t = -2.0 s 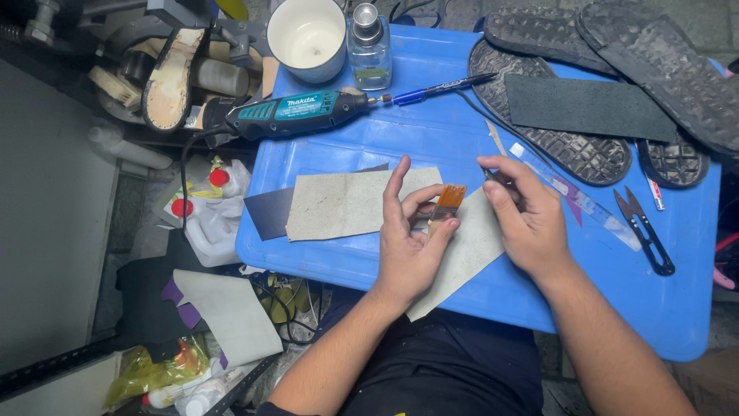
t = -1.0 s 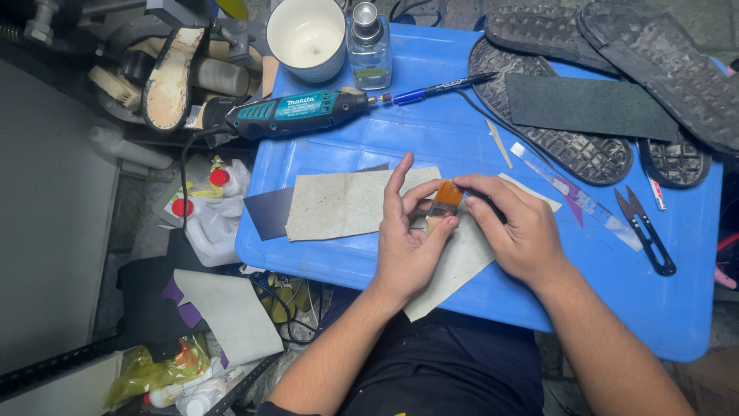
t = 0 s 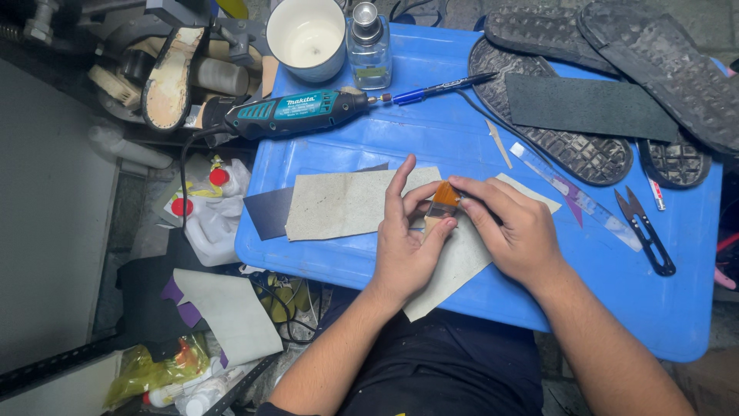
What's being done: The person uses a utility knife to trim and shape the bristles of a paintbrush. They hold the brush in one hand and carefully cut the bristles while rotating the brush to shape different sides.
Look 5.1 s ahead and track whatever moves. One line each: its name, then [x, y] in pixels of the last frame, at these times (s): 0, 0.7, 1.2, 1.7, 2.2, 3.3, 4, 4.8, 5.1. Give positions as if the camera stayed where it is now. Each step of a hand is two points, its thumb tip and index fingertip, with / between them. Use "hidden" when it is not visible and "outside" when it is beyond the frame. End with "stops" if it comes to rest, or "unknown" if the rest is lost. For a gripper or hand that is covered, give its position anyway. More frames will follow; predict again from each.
dark gray utility knife: [492, 214] [494, 213] [495, 212] [503, 206] [504, 210] [536, 182] [487, 222] [496, 220] [524, 207]
left hand: [454, 223]/[409, 158] [455, 223]/[411, 157] [456, 221]/[408, 155] [460, 218]/[420, 145] [454, 220]/[421, 148] [465, 219]/[434, 163] [455, 220]/[446, 198] [465, 216]/[458, 199] [464, 214]/[453, 193]
right hand: [465, 205]/[456, 179] [469, 210]/[457, 181] [471, 201]/[462, 175] [480, 202]/[470, 177] [479, 211]/[467, 182] [519, 171]/[516, 144] [469, 224]/[466, 184] [477, 205]/[471, 181] [500, 200]/[494, 176]

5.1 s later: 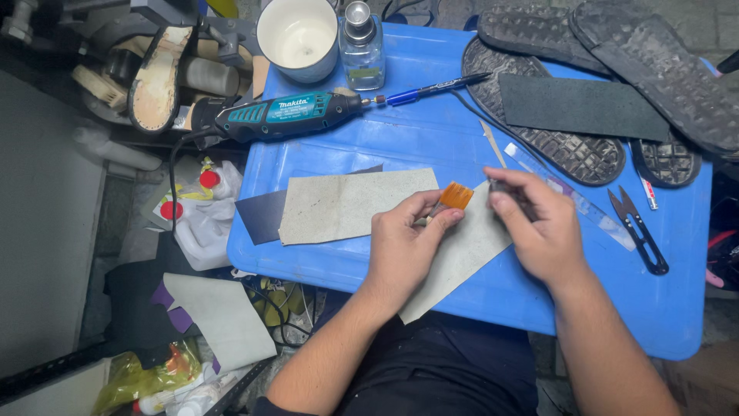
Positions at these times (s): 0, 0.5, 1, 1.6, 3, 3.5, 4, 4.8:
paintbrush with orange bristles and wooden handle: [440, 213] [439, 215] [438, 212] [442, 210] [424, 210] [445, 188] [503, 171] [508, 209]
dark gray utility knife: [523, 206] [501, 214] [504, 214] [501, 212] [574, 229] stops
beige leather strip: [357, 206] [357, 206] [357, 206] [357, 206] [357, 206] [386, 192] [399, 191] [400, 193]
left hand: [461, 212]/[450, 191] [461, 216]/[454, 195] [456, 214]/[449, 192] [463, 215]/[455, 195] [357, 203]/[351, 187] [373, 244]/[353, 172] stops
right hand: [496, 197]/[490, 173] [471, 208]/[465, 185] [478, 213]/[471, 182] [477, 203]/[470, 181] [449, 213]/[440, 208] [461, 185]/[459, 182] [518, 163]/[518, 162] [542, 238]/[523, 220]

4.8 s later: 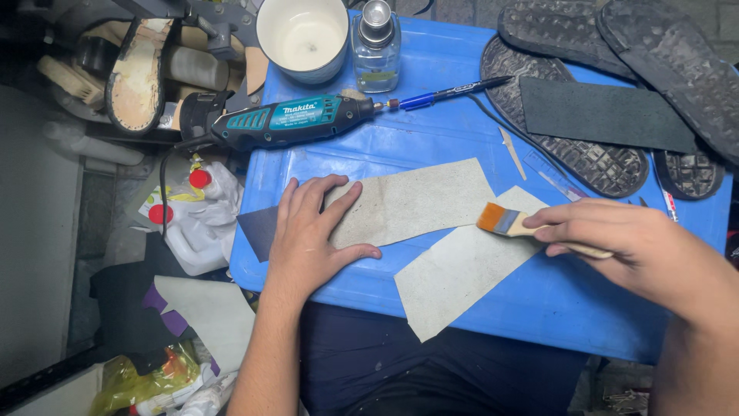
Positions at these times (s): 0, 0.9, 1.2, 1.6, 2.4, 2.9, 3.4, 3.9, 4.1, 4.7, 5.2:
paintbrush with orange bristles and wooden handle: [525, 226] [469, 219] [466, 221] [466, 209] [458, 197] [456, 192] [456, 196] [455, 198] [448, 201] [454, 207] [459, 202]
dark gray utility knife: [600, 256] [600, 256] [592, 232] [593, 217] [551, 188] [565, 180] [551, 191] [567, 173] [550, 191] [533, 194] [532, 197]
left hand: [380, 259]/[358, 186] [446, 194]/[451, 164] [492, 199]/[507, 190] [501, 206]/[511, 182] [494, 202]/[492, 177] [491, 199]/[494, 169] [491, 202]/[490, 176] [487, 204]/[493, 177] [484, 204]/[488, 178] [484, 201]/[487, 185] [474, 197]/[490, 168]
right hand: [561, 258]/[541, 239] [497, 232]/[497, 221] [557, 236]/[571, 214] [558, 219]/[567, 193] [504, 193]/[500, 166] [520, 183]/[521, 156] [502, 197]/[499, 168] [525, 173]/[526, 145] [511, 197]/[512, 166] [492, 202]/[492, 174] [490, 207]/[488, 176]

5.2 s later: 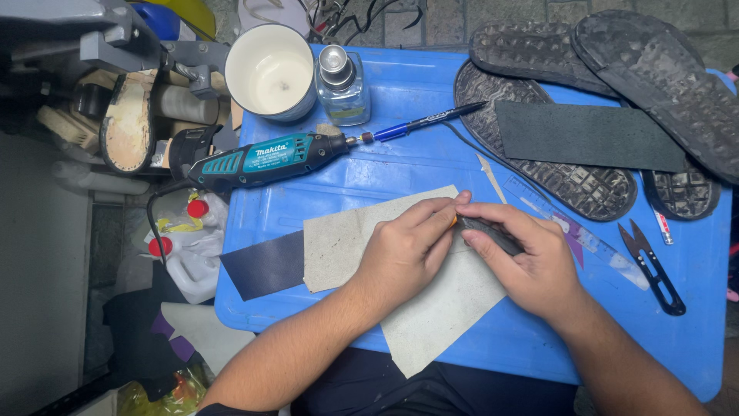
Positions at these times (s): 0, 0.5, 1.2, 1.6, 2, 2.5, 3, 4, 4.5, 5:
dark gray utility knife: [503, 239] [501, 241] [502, 238] [552, 205] [504, 240] [545, 210] [516, 235] [510, 235] [507, 233] [518, 233]
left hand: [452, 230]/[466, 202] [447, 228]/[465, 189] [448, 227]/[468, 189] [449, 233]/[470, 193] [451, 233]/[464, 185] [462, 237]/[451, 173] [471, 242]/[458, 168] [474, 245]/[458, 169] [476, 242]/[453, 169] [473, 242]/[449, 165]
right hand: [469, 240]/[466, 208] [469, 241]/[463, 206] [468, 231]/[464, 204] [518, 192]/[525, 161] [473, 236]/[470, 204] [520, 207]/[519, 176] [485, 232]/[480, 200] [477, 232]/[472, 201] [481, 221]/[474, 194] [491, 227]/[494, 191]

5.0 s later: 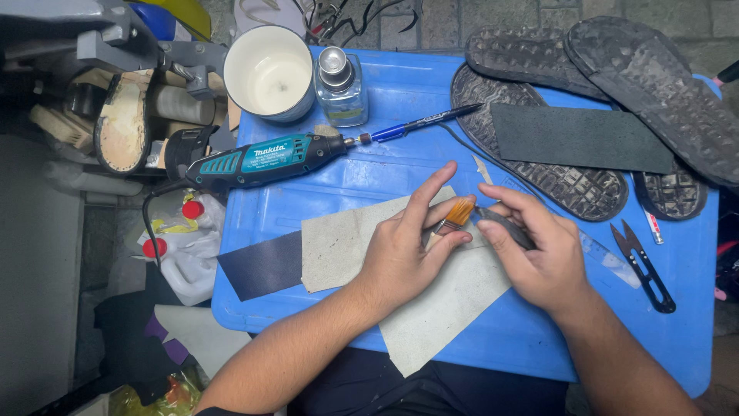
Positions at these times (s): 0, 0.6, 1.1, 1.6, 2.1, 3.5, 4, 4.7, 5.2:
dark gray utility knife: [515, 232] [501, 234] [537, 207] [497, 233] stops
left hand: [471, 241]/[447, 165] [470, 241]/[457, 171] [475, 247]/[458, 175] [467, 240]/[453, 170] [466, 237]/[455, 172] [460, 233]/[455, 172] [466, 237]/[462, 176] [464, 236]/[462, 178] [465, 236]/[458, 172]
right hand: [488, 227]/[491, 191] [470, 223]/[466, 199] [513, 197]/[511, 169] [468, 230]/[466, 198] [469, 226]/[464, 200] [471, 226]/[473, 204] [483, 218]/[483, 196] [477, 231]/[473, 206] [473, 225]/[471, 204]

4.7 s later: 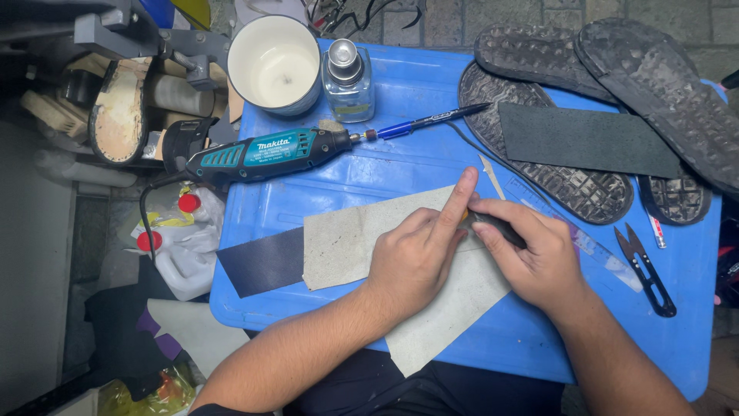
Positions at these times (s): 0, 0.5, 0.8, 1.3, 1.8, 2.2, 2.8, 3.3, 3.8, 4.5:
paintbrush with orange bristles and wooden handle: [453, 228] [451, 227] [453, 228] [452, 222] [440, 224] [446, 224] [443, 220] [435, 227] [433, 231] [433, 233]
dark gray utility knife: [508, 232] [505, 232] [537, 208] [505, 229] [531, 212] [504, 226] [523, 221] [500, 228] [504, 233] [508, 235]
left hand: [467, 235]/[469, 176] [468, 234]/[464, 170] [467, 237]/[466, 173] [462, 228]/[463, 169] [463, 227]/[459, 189] [453, 228]/[461, 198] [442, 224]/[461, 182] [445, 234]/[442, 166] [455, 230]/[446, 174] [460, 236]/[451, 181]
right hand: [479, 231]/[477, 205] [476, 224]/[475, 203] [510, 197]/[511, 175] [474, 224]/[471, 200] [503, 206]/[499, 180] [474, 223]/[470, 195] [492, 212]/[490, 188] [470, 232]/[467, 202] [476, 229]/[470, 205] [474, 234]/[467, 212]

